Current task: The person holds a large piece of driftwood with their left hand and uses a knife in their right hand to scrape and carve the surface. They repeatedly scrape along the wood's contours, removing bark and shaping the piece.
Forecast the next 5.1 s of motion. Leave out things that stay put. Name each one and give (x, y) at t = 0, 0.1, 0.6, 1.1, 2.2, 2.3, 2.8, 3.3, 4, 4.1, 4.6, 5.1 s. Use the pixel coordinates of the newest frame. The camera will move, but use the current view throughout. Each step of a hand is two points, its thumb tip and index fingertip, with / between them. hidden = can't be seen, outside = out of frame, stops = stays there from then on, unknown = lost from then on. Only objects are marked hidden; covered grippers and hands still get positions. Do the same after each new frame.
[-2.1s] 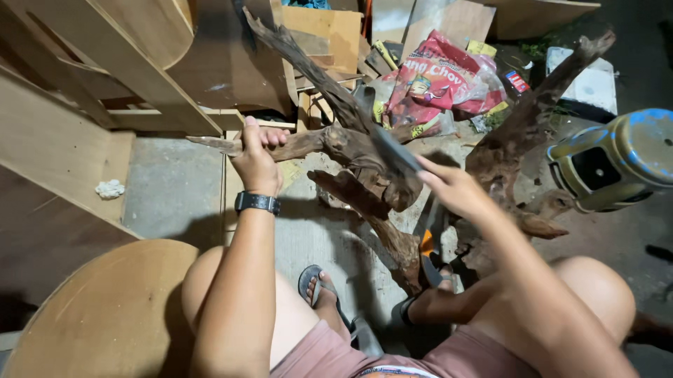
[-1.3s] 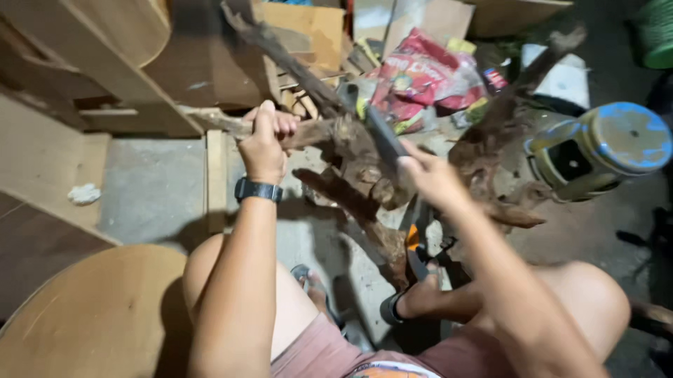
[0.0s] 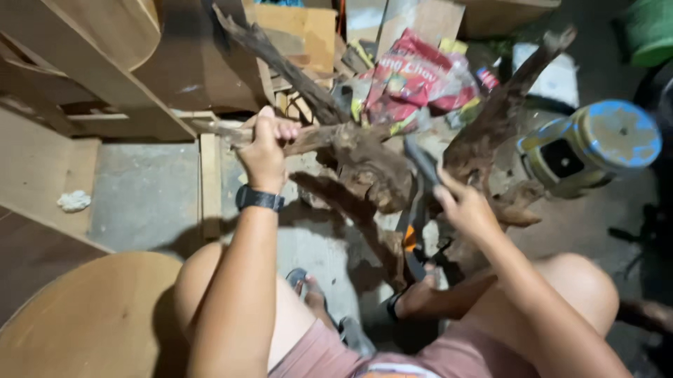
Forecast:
curved driftwood piece with a pointed tip: (347, 141) (347, 141) (345, 142) (340, 143) (342, 148) (340, 144) (337, 142) (339, 145) (313, 160) (310, 160) (314, 157) (319, 153)
dark gray knife-like wire brush: (424, 166) (418, 162) (413, 147) (393, 161) (373, 137) (363, 132) (363, 139) (361, 134) (419, 129) (422, 124) (434, 126) (387, 151)
left hand: (272, 111)/(279, 139) (275, 111)/(280, 141) (270, 113)/(279, 141) (271, 123)/(275, 149) (284, 123)/(290, 152) (276, 123)/(282, 151) (268, 122)/(275, 149) (266, 124)/(271, 150) (209, 139)/(218, 160) (208, 142)/(217, 162) (211, 138)/(219, 157) (221, 132)/(229, 152)
right hand: (437, 190)/(437, 170) (432, 191)/(432, 170) (427, 170)/(415, 163) (411, 185)/(400, 161) (386, 171)/(379, 143) (374, 161)/(368, 131) (374, 168)/(369, 136) (377, 166)/(368, 134) (429, 163)/(431, 133) (432, 160)/(434, 128) (444, 162)/(447, 131) (405, 179)/(400, 154)

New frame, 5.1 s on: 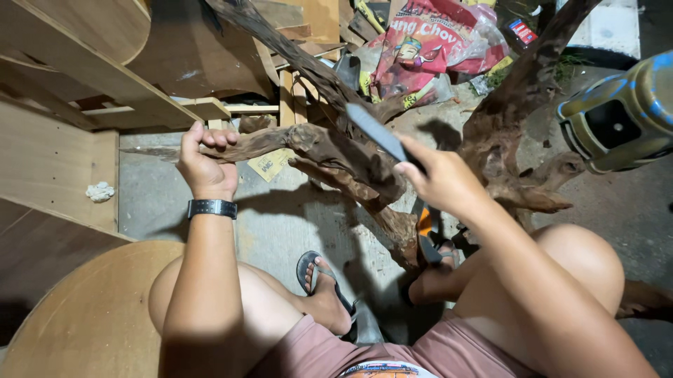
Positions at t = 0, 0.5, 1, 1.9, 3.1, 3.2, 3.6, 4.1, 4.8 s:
curved driftwood piece with a pointed tip: (308, 140) (313, 138) (317, 130) (316, 119) (316, 124) (314, 127) (325, 133) (311, 126) (302, 129)
dark gray knife-like wire brush: (379, 134) (375, 115) (363, 140) (349, 125) (377, 121) (404, 145) (360, 127) (347, 123) (403, 160)
left hand: (199, 125)/(210, 145) (203, 117)/(213, 139) (218, 111)/(230, 132) (236, 106)/(247, 125) (220, 111)/(232, 132) (215, 111)/(229, 133) (225, 115)/(236, 135) (208, 116)/(220, 135) (200, 125)/(213, 141)
right hand: (399, 165)/(395, 136) (395, 145)/(390, 115) (386, 172)/(381, 144) (366, 161)/(362, 134) (387, 153)/(384, 127) (424, 175)/(419, 147) (380, 158)/(375, 130) (366, 154)/(360, 128) (417, 189)/(413, 165)

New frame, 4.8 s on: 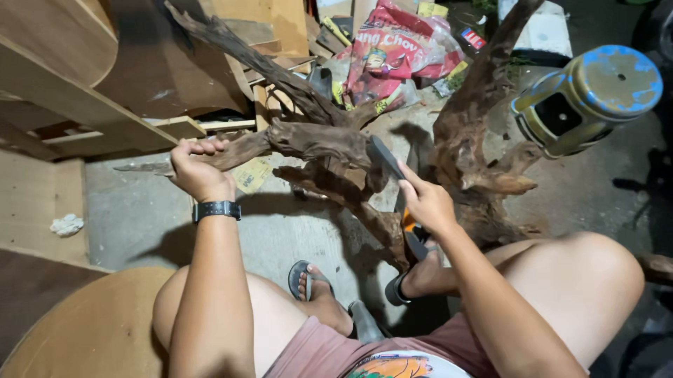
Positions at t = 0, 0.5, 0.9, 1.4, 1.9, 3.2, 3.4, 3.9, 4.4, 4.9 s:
dark gray knife-like wire brush: (387, 160) (426, 172) (421, 155) (380, 148) (349, 133) (373, 139) (380, 159) (370, 152) (347, 138) (335, 140)
right hand: (403, 185)/(397, 163) (438, 200)/(433, 181) (422, 180)/(425, 170) (392, 169)/(389, 148) (363, 153)/(359, 132) (385, 162)/(383, 140) (392, 181)/(390, 160) (381, 170)/(378, 148) (362, 159)/(358, 136) (353, 160)/(351, 136)

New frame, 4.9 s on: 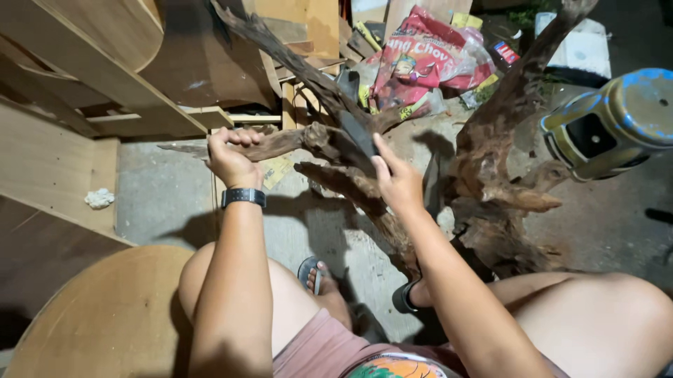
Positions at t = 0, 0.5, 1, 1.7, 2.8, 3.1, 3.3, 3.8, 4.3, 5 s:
curved driftwood piece with a pointed tip: (320, 139) (314, 133) (320, 131) (338, 139) (313, 132) (308, 134) (321, 132) (325, 135) (319, 134) (310, 133)
dark gray knife-like wire brush: (360, 136) (350, 140) (379, 148) (364, 129) (334, 122) (415, 167) (349, 119) (388, 131) (412, 162) (362, 128)
left hand: (225, 129)/(235, 143) (224, 126)/(234, 141) (227, 122)/(239, 137) (246, 121)/(255, 139) (226, 124)/(238, 139) (215, 132)/(225, 144) (230, 123)/(241, 140) (230, 125)/(240, 141) (224, 122)/(234, 138) (224, 127)/(235, 142)
right hand: (376, 157)/(376, 134) (364, 162)/(364, 140) (393, 168)/(395, 147) (381, 156)/(380, 133) (353, 144)/(348, 123) (428, 186)/(426, 167) (367, 143)/(364, 122) (404, 158)/(404, 135) (426, 188)/(426, 168) (386, 159)/(383, 136)

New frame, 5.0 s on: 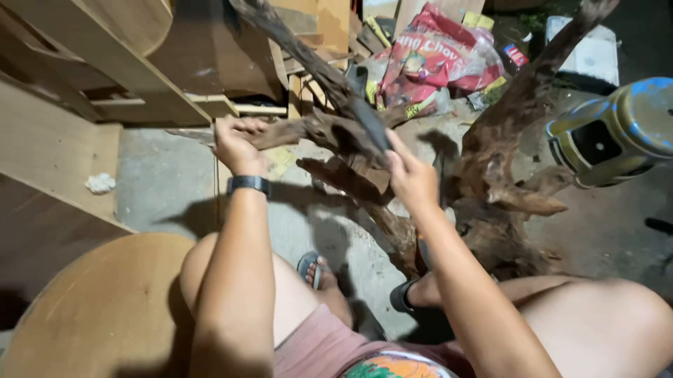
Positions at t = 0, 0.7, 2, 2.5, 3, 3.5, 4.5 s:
curved driftwood piece with a pointed tip: (319, 128) (325, 128) (341, 134) (344, 138) (322, 127) (315, 126) (306, 129)
dark gray knife-like wire brush: (371, 126) (369, 128) (394, 141) (372, 127) (362, 119) (391, 140) (430, 189)
left hand: (234, 118)/(243, 133) (236, 116)/(244, 131) (248, 105)/(257, 123) (260, 106)/(266, 124) (238, 118)/(247, 132) (231, 120)/(238, 131) (222, 134)/(231, 143)
right hand: (393, 159)/(391, 135) (386, 155)/(386, 134) (411, 171)/(410, 150) (390, 159)/(389, 138) (380, 147)/(378, 126) (401, 166)/(405, 146) (434, 209)/(438, 195)

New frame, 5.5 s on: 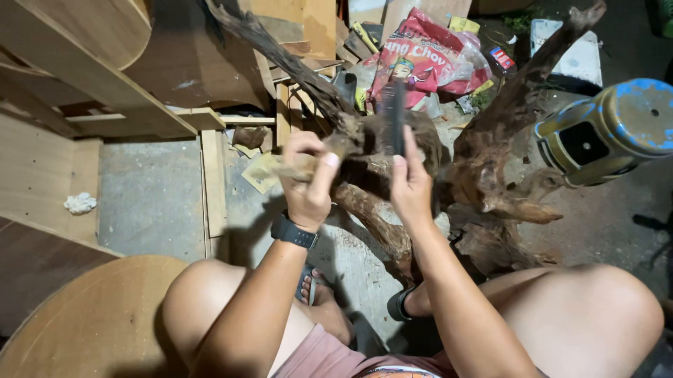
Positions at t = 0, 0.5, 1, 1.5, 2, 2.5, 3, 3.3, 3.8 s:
curved driftwood piece with a pointed tip: (347, 136) (345, 140) (324, 150) (347, 155) (352, 187) (347, 203) (342, 198) (343, 204) (362, 208)
dark gray knife-like wire brush: (395, 119) (393, 127) (355, 147) (387, 124) (389, 167) (374, 148) (371, 156) (367, 165) (387, 166)
left hand: (331, 152)/(319, 155) (319, 165)/(314, 181) (301, 161)/(298, 174) (343, 180)/(336, 196) (350, 219)/(343, 235) (347, 247)/(342, 262) (331, 241)/(327, 256) (343, 246)/(338, 261) (373, 264)/(364, 278)
right hand: (401, 159)/(407, 128) (404, 158)/(401, 132) (372, 181)/(369, 154) (395, 159)/(395, 132) (403, 208)/(402, 178) (390, 185)/(384, 156) (386, 194)/(379, 165) (386, 216)/(377, 178) (406, 206)/(395, 173)

